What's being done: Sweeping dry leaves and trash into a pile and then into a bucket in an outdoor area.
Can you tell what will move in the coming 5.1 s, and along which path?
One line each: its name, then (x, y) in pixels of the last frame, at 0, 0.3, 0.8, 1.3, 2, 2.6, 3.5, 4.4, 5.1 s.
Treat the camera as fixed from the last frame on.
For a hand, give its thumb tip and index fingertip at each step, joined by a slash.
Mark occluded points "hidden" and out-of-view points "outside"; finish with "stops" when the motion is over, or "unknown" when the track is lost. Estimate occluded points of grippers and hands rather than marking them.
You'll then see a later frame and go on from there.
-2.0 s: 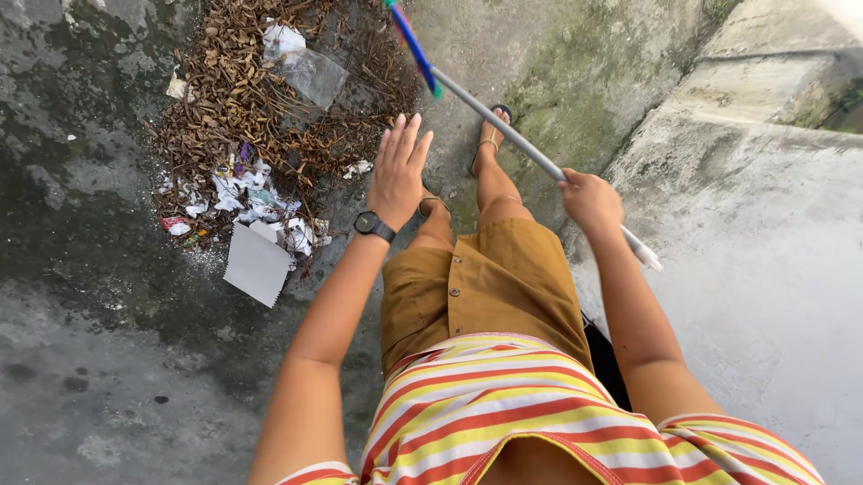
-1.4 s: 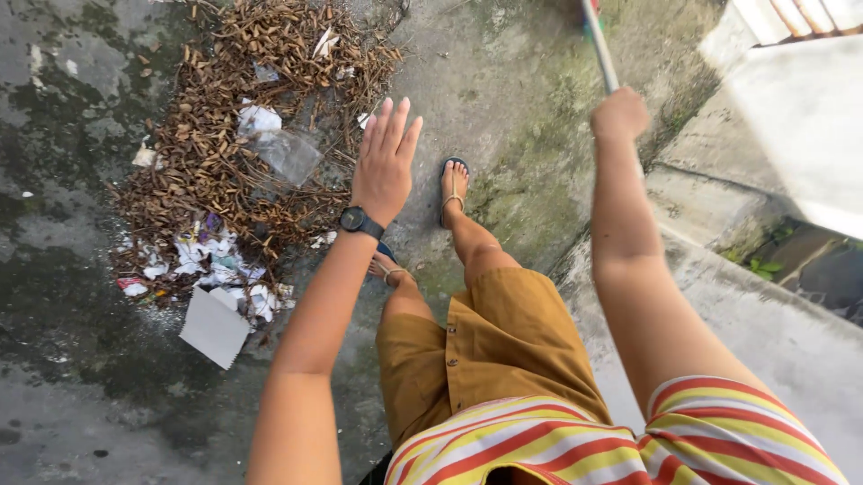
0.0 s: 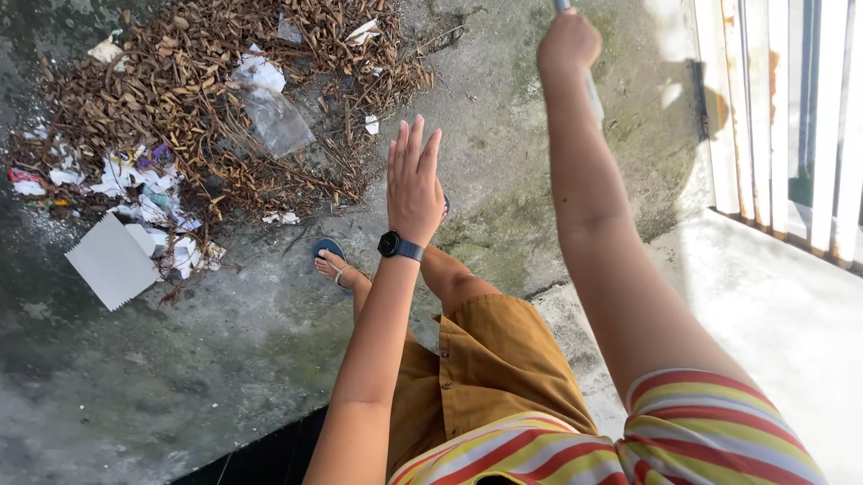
broom with rainbow bristles and grey handle: (562, 5) (476, 46) (479, 39) (461, 119) (221, 425) outside (192, 480) (436, 343) outside
left hand: (425, 169)/(436, 127) (412, 176)/(417, 136) (423, 189)/(428, 151) (347, 269)/(353, 237) (263, 388)/(269, 379) outside (219, 480)/(211, 472) (484, 409)/(516, 419) outside
right hand: (565, 35)/(578, 18) (560, 116)/(561, 97) (516, 96)/(518, 82) (531, 285)/(544, 260) (243, 467)/(233, 477) outside (262, 453)/(268, 450) (472, 306)/(454, 276) outside

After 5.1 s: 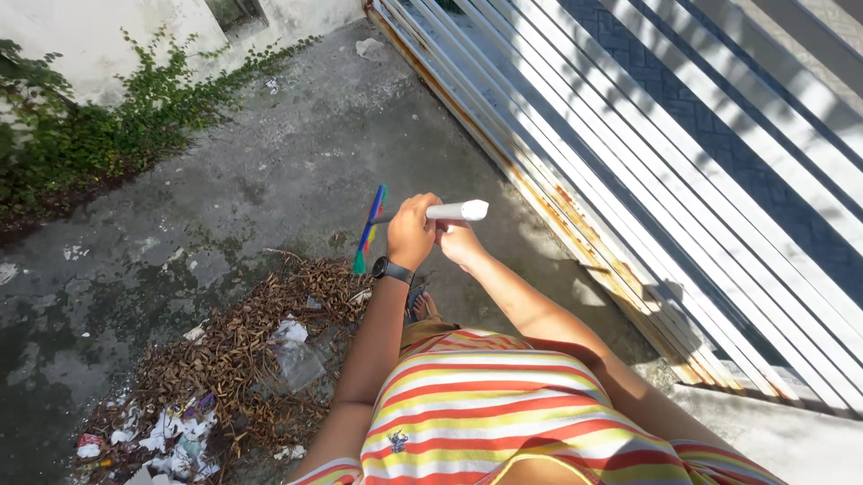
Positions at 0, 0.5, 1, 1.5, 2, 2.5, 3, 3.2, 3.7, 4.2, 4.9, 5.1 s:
broom with rainbow bristles and grey handle: (411, 216) (403, 115) outside outside outside outside outside outside outside outside outside outside
white slatted metal gate: (661, 175) (661, 175) (661, 175) (661, 175) (661, 175) (661, 175) (661, 175) outside outside outside outside outside
left hand: (431, 216)/(437, 207) (419, 105)/(423, 95) outside outside outside outside outside outside outside outside outside outside
right hand: (432, 225)/(424, 214) (429, 131)/(424, 114) outside outside outside outside outside outside outside outside outside outside

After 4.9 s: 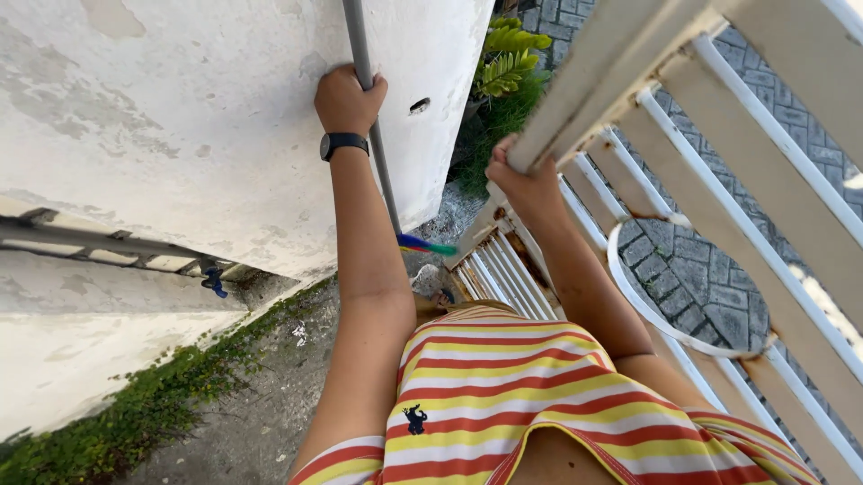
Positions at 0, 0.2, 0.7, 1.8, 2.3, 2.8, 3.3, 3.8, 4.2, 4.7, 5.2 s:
broom with rainbow bristles and grey handle: (374, 128) (373, 127) (399, 114) (739, 291) (752, 360) (713, 309) (641, 253) (653, 268) (765, 333) outside outside
white slatted metal gate: (688, 222) (712, 251) (723, 382) outside outside (701, 472) outside stops
left hand: (378, 77)/(371, 94) (375, 74)/(370, 96) (396, 55)/(395, 85) (769, 305)/(737, 296) (773, 387)/(749, 365) (712, 335)/(709, 322) (627, 270)/(640, 273) (667, 270)/(690, 278) (787, 328)/(819, 339) outside outside
right hand: (489, 169)/(503, 167) (527, 213)/(537, 207) (679, 416)/(671, 412) outside outside outside (615, 280)/(607, 270) (639, 286)/(635, 279) (739, 345)/(731, 336) (862, 427)/(848, 408) outside

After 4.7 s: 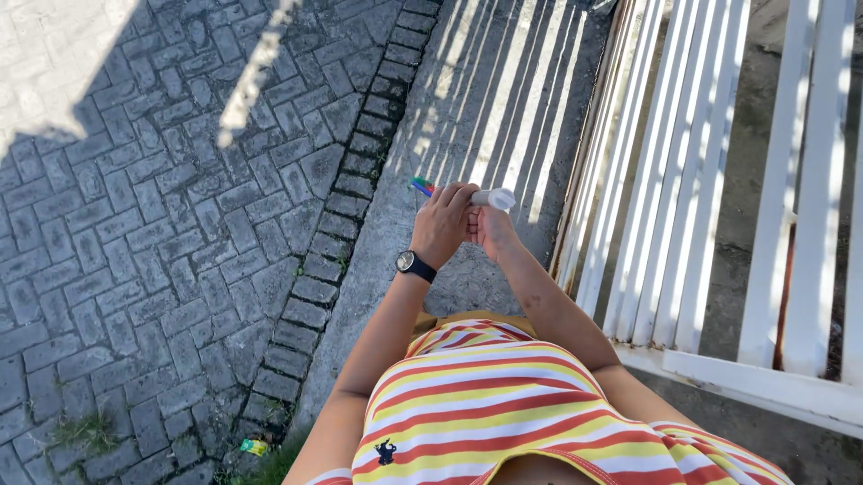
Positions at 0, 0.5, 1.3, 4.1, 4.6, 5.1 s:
broom with rainbow bristles and grey handle: (458, 197) (430, 90) outside outside outside outside
left hand: (468, 210)/(474, 190) (439, 83)/(446, 64) outside outside outside outside
right hand: (474, 199)/(458, 211) (448, 97)/(444, 93) outside unknown

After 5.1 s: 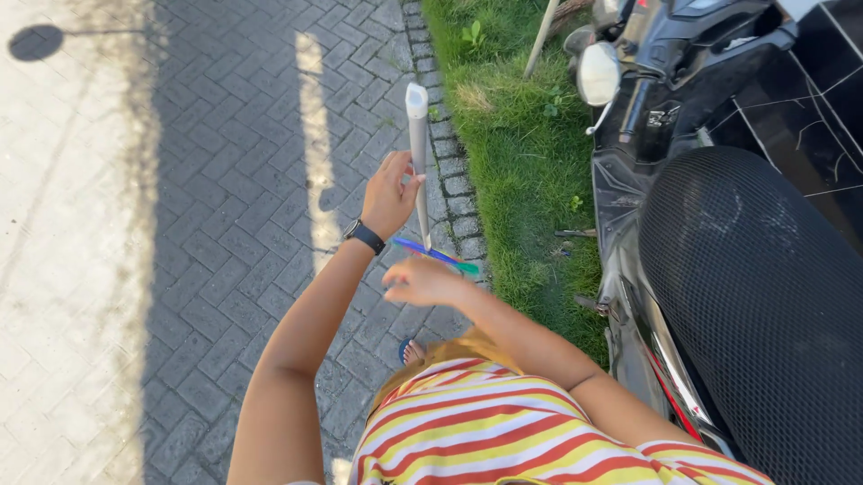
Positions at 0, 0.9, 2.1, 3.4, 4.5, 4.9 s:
broom with rainbow bristles and grey handle: (421, 186) (412, 25) outside outside outside outside
left hand: (421, 175)/(417, 154) outside outside outside outside outside
right hand: (393, 300)/(393, 283) (407, 58)/(413, 65) outside outside outside outside

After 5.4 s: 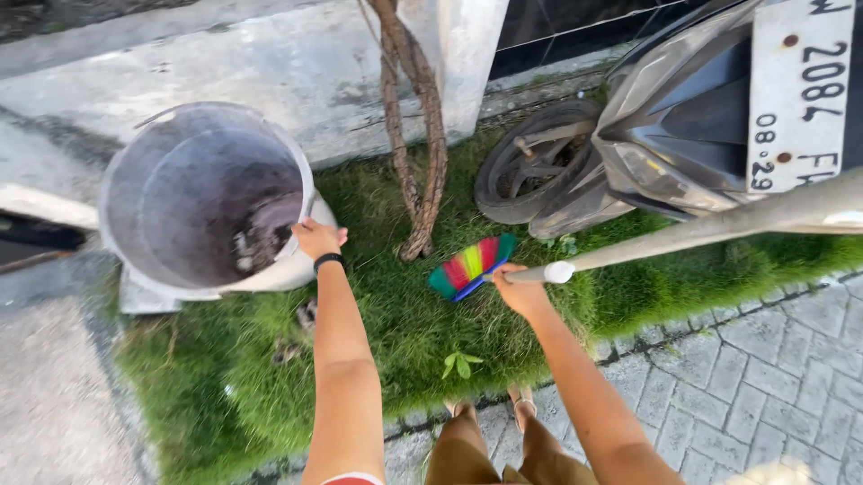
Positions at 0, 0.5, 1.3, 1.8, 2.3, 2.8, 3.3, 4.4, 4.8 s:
broom with rainbow bristles and grey handle: (508, 276) (548, 307) outside outside outside outside outside outside outside
large pale grey plastic bucket: (216, 205) (251, 205) (499, 442) outside outside outside outside outside outside
left hand: (306, 215)/(311, 218) (184, 220)/(199, 222) unknown
right hand: (494, 274)/(490, 279) (536, 307)/(533, 308) outside outside outside outside outside outside outside

